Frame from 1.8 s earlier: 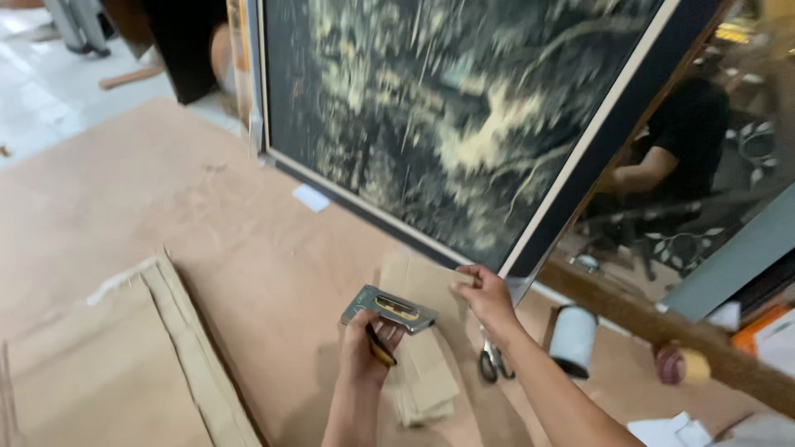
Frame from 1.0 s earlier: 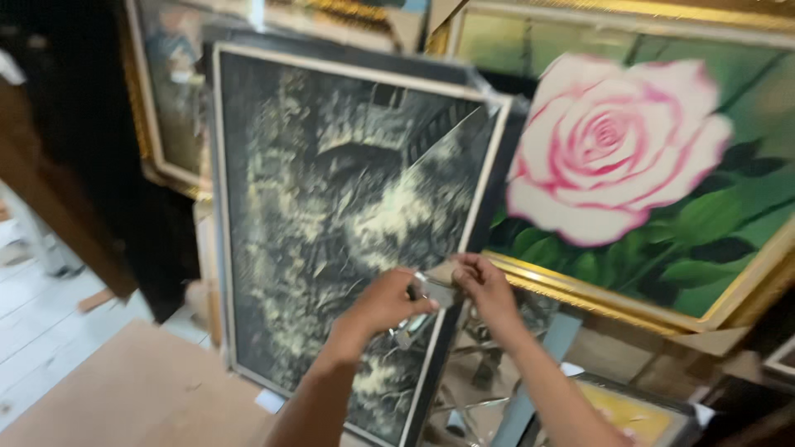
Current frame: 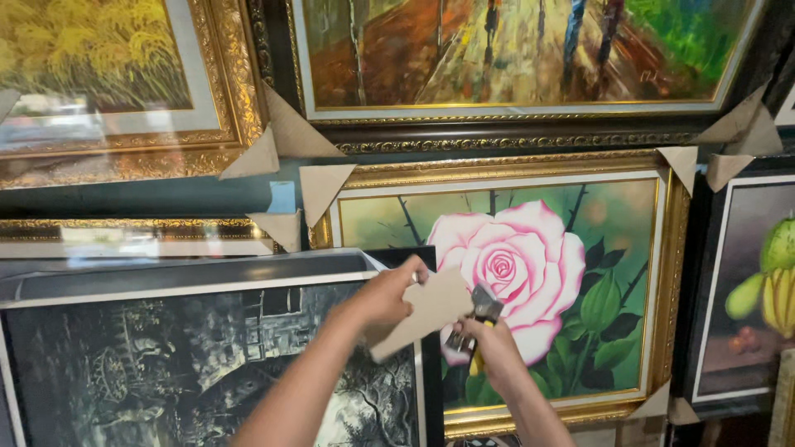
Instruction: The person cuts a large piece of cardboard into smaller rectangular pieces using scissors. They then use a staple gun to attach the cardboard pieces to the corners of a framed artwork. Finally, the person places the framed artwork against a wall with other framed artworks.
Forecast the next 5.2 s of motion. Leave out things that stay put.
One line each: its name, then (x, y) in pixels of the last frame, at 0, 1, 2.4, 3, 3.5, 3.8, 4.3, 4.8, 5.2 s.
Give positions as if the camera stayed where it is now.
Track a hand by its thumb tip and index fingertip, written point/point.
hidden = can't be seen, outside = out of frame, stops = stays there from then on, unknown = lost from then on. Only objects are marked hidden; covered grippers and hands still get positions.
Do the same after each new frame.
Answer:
metal staple gun with black and yellow handle: (478, 320) (498, 330) (518, 318) (534, 369) (547, 421) (535, 402) (576, 446) outside outside
small rectangular cardboard piece: (422, 313) (438, 320) (466, 262) (462, 313) (527, 332) (505, 320) (498, 432) (476, 428) (453, 395)
dark forest painting in black frame: (224, 404) (224, 404) outside outside outside outside outside outside outside
left hand: (406, 316)/(422, 292) (453, 261)/(425, 265) (445, 350)/(452, 307) outside outside/(421, 354) outside/(462, 367) outside/(450, 388) outside/(424, 385) outside/(424, 376)
right hand: (458, 332)/(457, 321) (478, 337)/(483, 339) (510, 299)/(509, 303) (516, 355)/(520, 352) (569, 410)/(559, 372) (548, 389)/(538, 351) outside/(553, 418) outside outside

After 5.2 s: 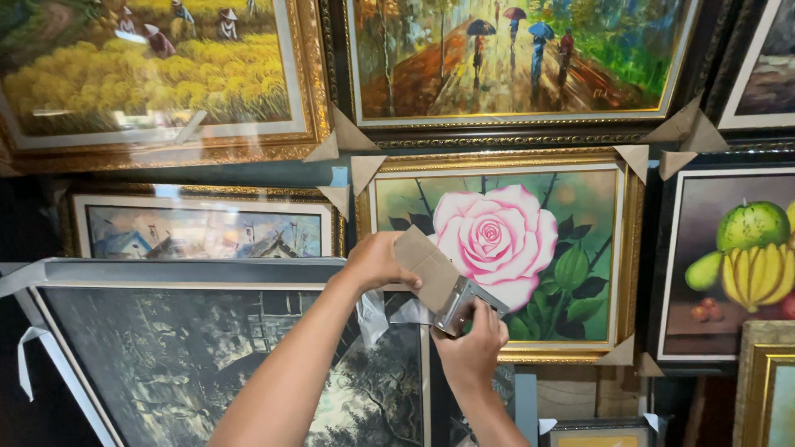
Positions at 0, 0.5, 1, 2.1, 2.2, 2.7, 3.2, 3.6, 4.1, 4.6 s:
metal staple gun with black and yellow handle: (468, 308) (465, 291) (464, 279) (452, 394) (448, 409) outside outside outside outside (372, 442)
small rectangular cardboard piece: (429, 268) (428, 261) (427, 272) (379, 380) (369, 396) outside outside outside outside outside
dark forest painting in black frame: (248, 404) (246, 402) (253, 416) outside outside outside outside outside outside outside
left hand: (417, 296)/(416, 261) (421, 287)/(413, 261) (423, 297)/(418, 267) (365, 429)/(381, 397) outside/(368, 414) outside outside outside outside outside
right hand: (430, 329)/(467, 309) (436, 308)/(462, 304) (438, 297)/(440, 281) (464, 390)/(447, 397) (461, 387)/(437, 410) outside outside outside outside outside

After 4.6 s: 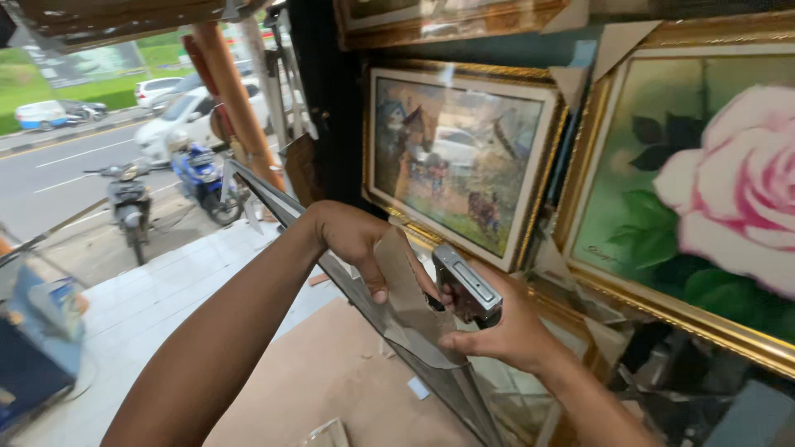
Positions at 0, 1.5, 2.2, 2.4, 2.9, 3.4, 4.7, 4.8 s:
metal staple gun with black and yellow handle: (466, 288) (650, 201) (659, 172) (660, 175) (647, 174) (636, 195) (404, 327) (395, 337)
small rectangular cardboard piece: (412, 296) (586, 183) (597, 183) (601, 185) (584, 194) (581, 194) (389, 342) (373, 353)
dark forest painting in black frame: (385, 323) (422, 248) (427, 246) (422, 247) (429, 246) (432, 257) (364, 313) (349, 311)
left hand: (382, 309)/(438, 303) (571, 169)/(560, 159) (600, 163)/(605, 177) (587, 175)/(591, 144) (588, 191)/(585, 178) (588, 174)/(579, 181) (338, 294)/(378, 326) (323, 308)/(363, 337)
right hand: (441, 343)/(443, 282) (615, 196)/(629, 207) (617, 177)/(644, 194) (620, 182)/(645, 198) (611, 171)/(625, 188) (590, 208)/(609, 187) (410, 301)/(391, 333) (394, 315)/(394, 351)

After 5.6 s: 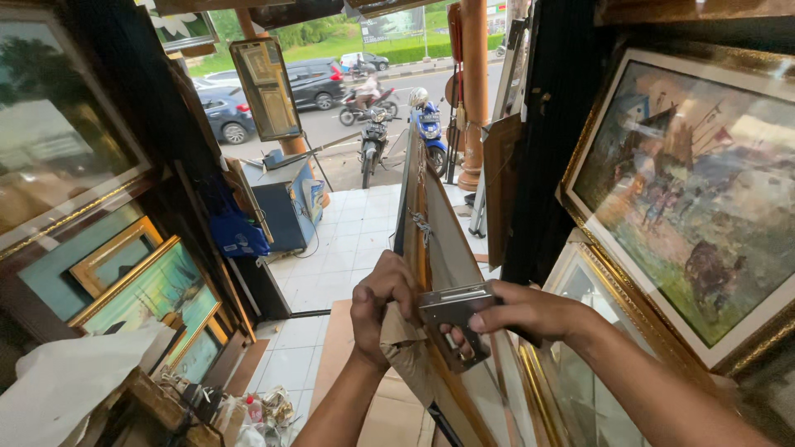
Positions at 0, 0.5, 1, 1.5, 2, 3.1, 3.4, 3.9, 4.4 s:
metal staple gun with black and yellow handle: (460, 323) (462, 316) (589, 299) outside outside outside outside outside outside
small rectangular cardboard piece: (404, 341) (414, 337) (522, 312) outside outside hidden hidden hidden hidden
dark forest painting in black frame: (441, 304) (435, 297) (509, 281) (611, 298) (684, 310) outside stops
left hand: (356, 291)/(410, 328) (374, 302)/(391, 280) (497, 269)/(514, 247) outside outside outside outside outside outside
right hand: (453, 350)/(442, 332) (457, 305)/(467, 342) (578, 341)/(563, 306) outside outside outside outside outside outside

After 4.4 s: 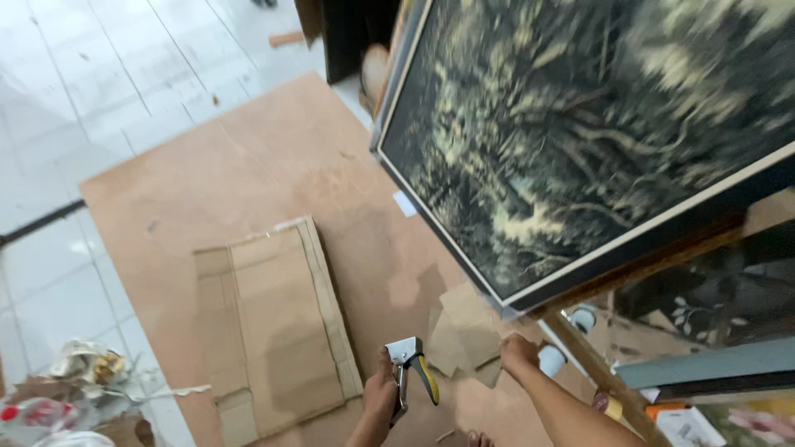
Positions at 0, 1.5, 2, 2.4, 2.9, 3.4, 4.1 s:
metal staple gun with black and yellow handle: (406, 364) outside outside outside outside outside outside
small rectangular cardboard piece: (473, 323) outside outside outside outside outside outside
dark forest painting in black frame: (590, 112) (590, 112) (590, 112) (590, 112) (590, 112) outside outside
left hand: (384, 349)/(401, 394) outside outside outside outside outside outside
right hand: (508, 346)/(500, 353) outside outside outside outside outside outside

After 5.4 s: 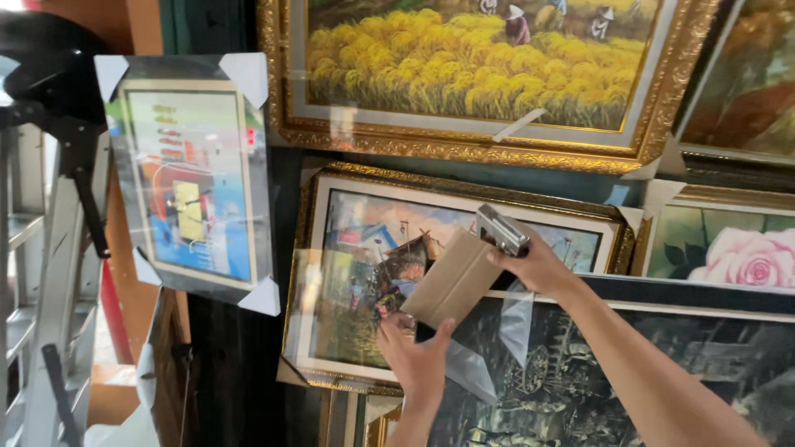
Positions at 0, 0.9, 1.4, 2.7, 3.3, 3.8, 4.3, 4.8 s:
metal staple gun with black and yellow handle: (502, 232) (519, 280) (492, 298) (470, 311) (422, 373) outside outside outside
small rectangular cardboard piece: (453, 279) (453, 304) (432, 328) (463, 360) (421, 420) outside outside outside
dark forest painting in black frame: (609, 391) (624, 432) (637, 445) outside outside outside outside outside
left hand: (448, 328)/(415, 333) (460, 337)/(443, 326) (467, 352)/(451, 327) (454, 386)/(452, 348) (393, 446)/(400, 412) outside outside outside
right hand: (486, 257)/(482, 231) (508, 302)/(521, 265) (490, 338)/(482, 307) (475, 358)/(469, 300) (441, 427)/(412, 366) outside outside outside

